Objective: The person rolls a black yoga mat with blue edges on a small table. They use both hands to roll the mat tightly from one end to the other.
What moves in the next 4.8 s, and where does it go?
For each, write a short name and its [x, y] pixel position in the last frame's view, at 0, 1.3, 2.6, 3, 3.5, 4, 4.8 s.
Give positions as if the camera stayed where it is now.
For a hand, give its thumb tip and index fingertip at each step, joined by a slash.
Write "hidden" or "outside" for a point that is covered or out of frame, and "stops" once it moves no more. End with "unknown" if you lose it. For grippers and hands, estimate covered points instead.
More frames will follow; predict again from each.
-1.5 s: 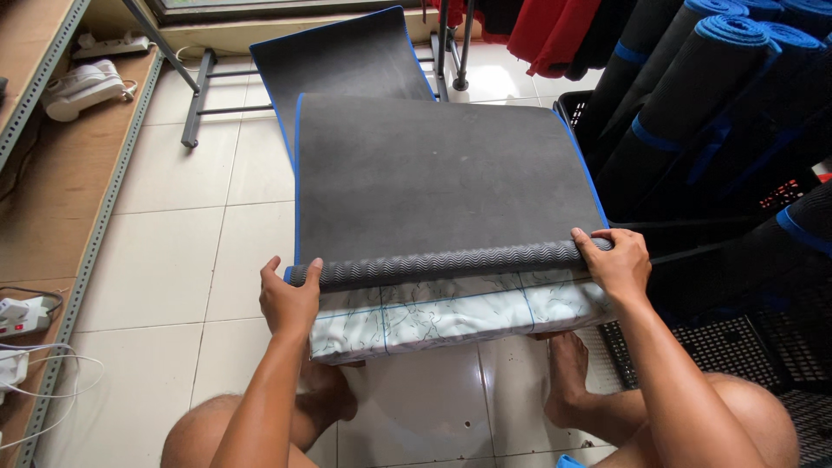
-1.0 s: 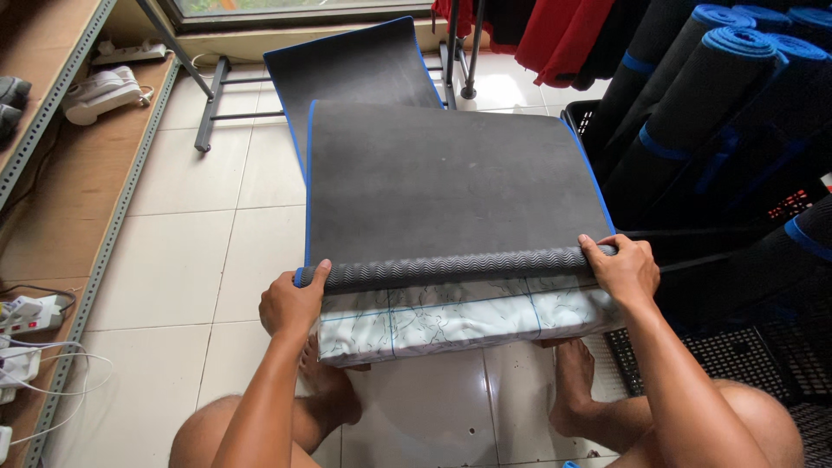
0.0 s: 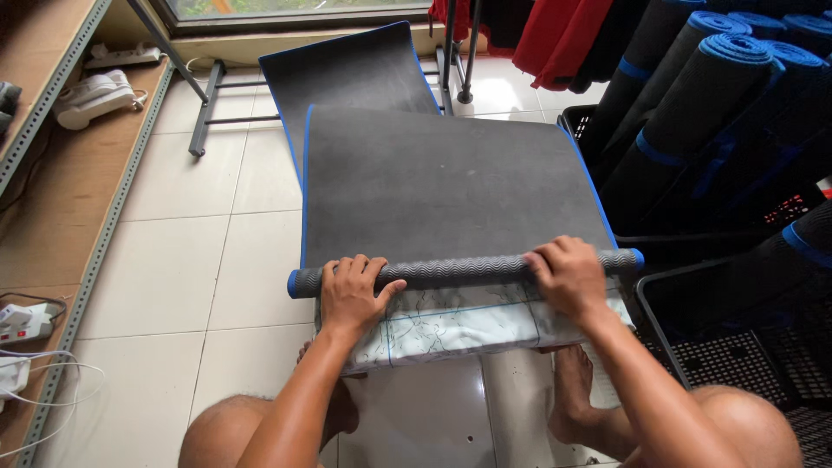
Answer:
black yoga mat with blue edges: [445, 190] [433, 199] [434, 203] [437, 202] [435, 201] stops
left hand: [404, 284]/[381, 268] [421, 287]/[400, 280] [427, 298]/[411, 276] [425, 302]/[413, 274] [422, 302]/[412, 271] [426, 312]/[419, 270] [420, 306]/[409, 268]
right hand: [525, 255]/[536, 254] [479, 293]/[484, 265] [475, 297]/[474, 264] [475, 295]/[476, 264] [472, 292]/[476, 264] [468, 296]/[469, 265] [481, 291]/[486, 259]

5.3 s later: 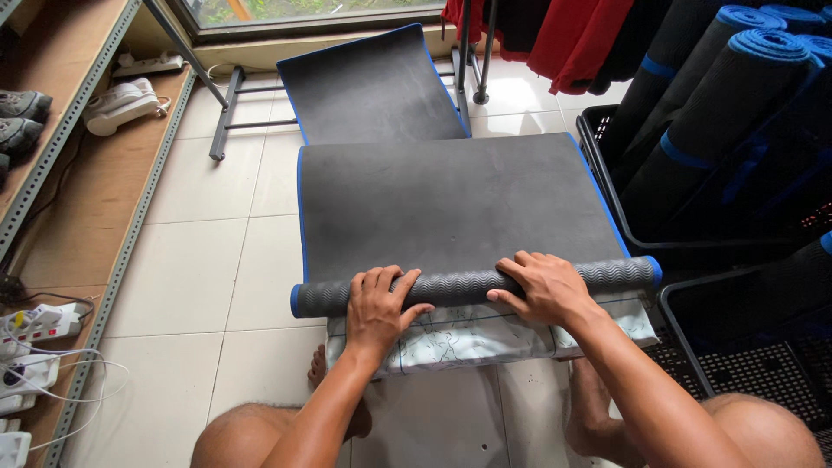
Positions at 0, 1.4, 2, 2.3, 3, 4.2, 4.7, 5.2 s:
right hand: [493, 295]/[502, 273] [498, 299]/[517, 271] [502, 300]/[518, 274] [499, 304]/[517, 263] [501, 307]/[515, 258] [497, 305]/[516, 274] stops

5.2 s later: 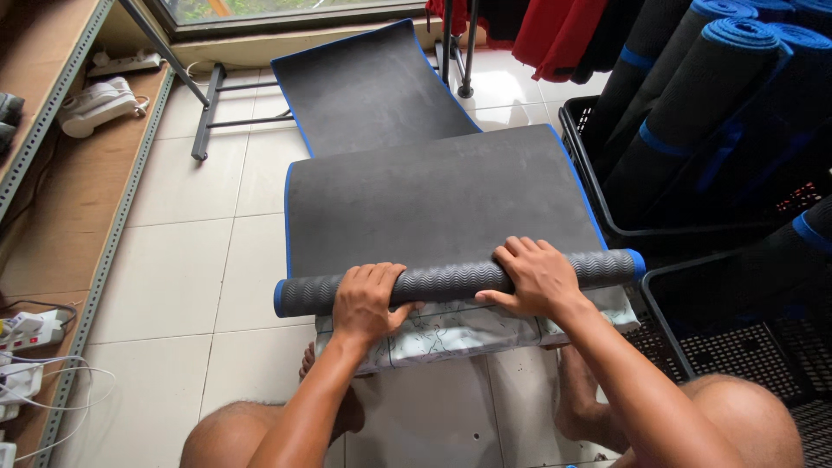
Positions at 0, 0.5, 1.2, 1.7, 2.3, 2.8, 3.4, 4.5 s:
left hand: [419, 306]/[401, 271] [419, 315]/[407, 275] [419, 315]/[408, 270] [422, 312]/[406, 272] [418, 311]/[402, 274] [421, 305]/[403, 266] [320, 270]/[288, 266] [317, 289]/[286, 280]
right hand: [480, 297]/[501, 262] [486, 306]/[507, 273] [491, 300]/[508, 268] [489, 304]/[504, 261] [486, 308]/[506, 273] [490, 306]/[501, 261] [505, 273]/[510, 257] [605, 238]/[614, 233]

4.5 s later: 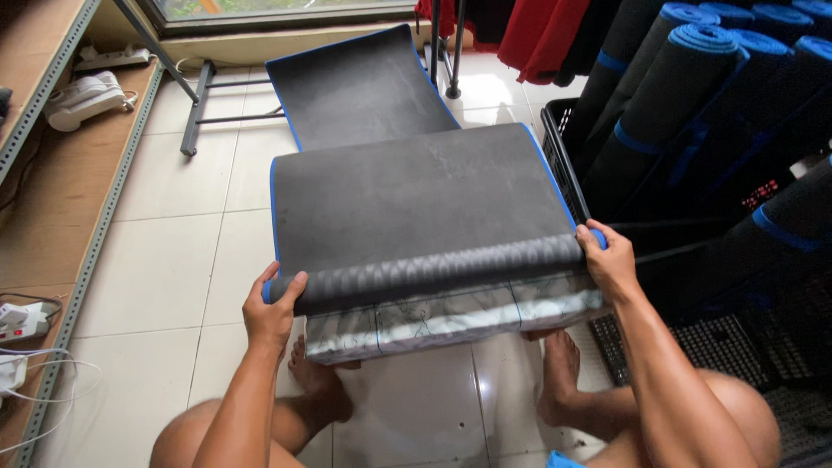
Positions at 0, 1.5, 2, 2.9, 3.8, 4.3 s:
black yoga mat with blue edges: [413, 198] [413, 192] [409, 194] [411, 193] [430, 187] [428, 187]
left hand: [305, 274]/[276, 267] [303, 269]/[265, 277] [308, 273]/[266, 289] [311, 274]/[268, 292] [325, 247]/[294, 246] [321, 251]/[291, 255]
right hand: [580, 228]/[589, 223] [575, 219]/[598, 217] [573, 220]/[597, 222] [575, 216]/[595, 220] [606, 219]/[621, 222] [582, 207]/[608, 194]

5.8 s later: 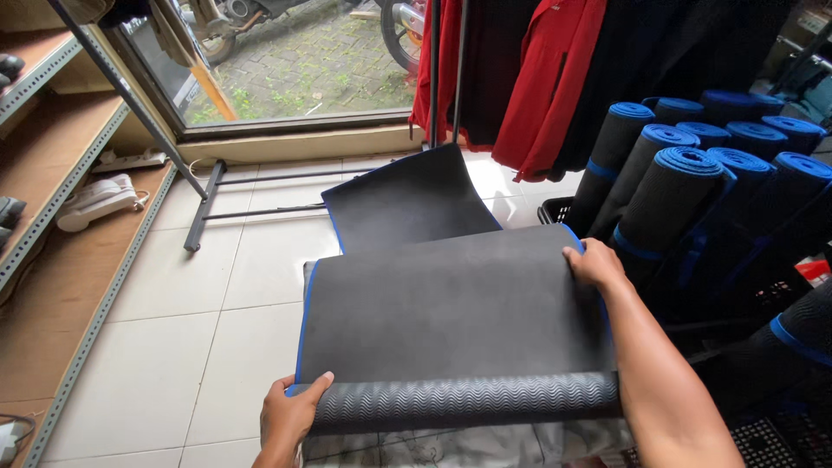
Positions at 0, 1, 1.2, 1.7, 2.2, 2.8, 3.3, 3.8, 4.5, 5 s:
black yoga mat with blue edges: [452, 307] [445, 320] [443, 324] [447, 321] [444, 323] [444, 327] [445, 323] stops
left hand: [328, 374]/[295, 380] [325, 389]/[290, 393] [320, 397]/[287, 404] [302, 401]/[287, 396] [308, 406]/[301, 395] [315, 416]/[310, 386] [434, 451]/[413, 398] [434, 441]/[411, 396] [431, 438]/[403, 394] [436, 426]/[410, 386]
right hand: [565, 249]/[582, 244] [491, 445]/[482, 381] [480, 448]/[479, 385] [483, 458]/[479, 389] [469, 448]/[475, 390] [469, 450]/[473, 393] [484, 450]/[481, 386] [492, 442]/[502, 385] [493, 425]/[511, 378] [488, 439]/[484, 366]

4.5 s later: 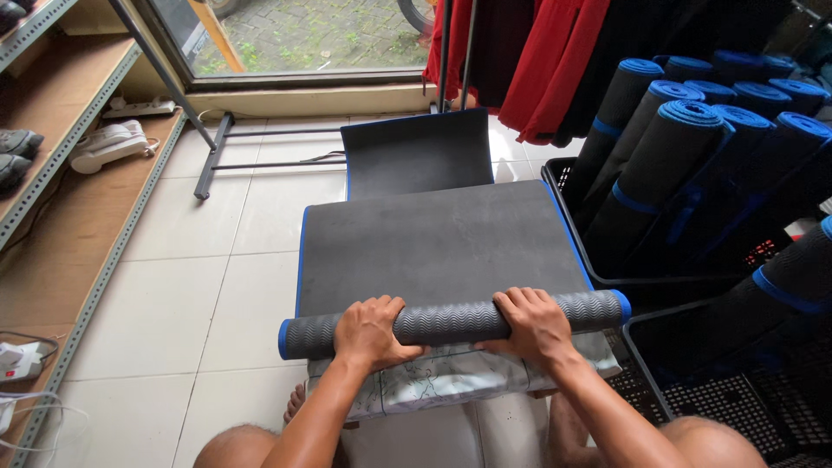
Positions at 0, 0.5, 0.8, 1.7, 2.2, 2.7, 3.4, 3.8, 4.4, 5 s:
left hand: [422, 353]/[398, 316] [426, 345]/[405, 308] [424, 350]/[407, 308] [435, 361]/[433, 298] [445, 341]/[435, 298] [396, 338]/[384, 303] [400, 343]/[376, 306] [398, 353]/[371, 313] [406, 352]/[377, 312] [413, 353]/[394, 302]
right hand: [478, 346]/[498, 304] [473, 357]/[474, 292] [460, 347]/[472, 300] [453, 348]/[465, 304] [477, 341]/[486, 293] [479, 343]/[487, 291] [508, 338]/[529, 302] [500, 342]/[527, 298] [503, 340]/[528, 310] [497, 346]/[515, 296]

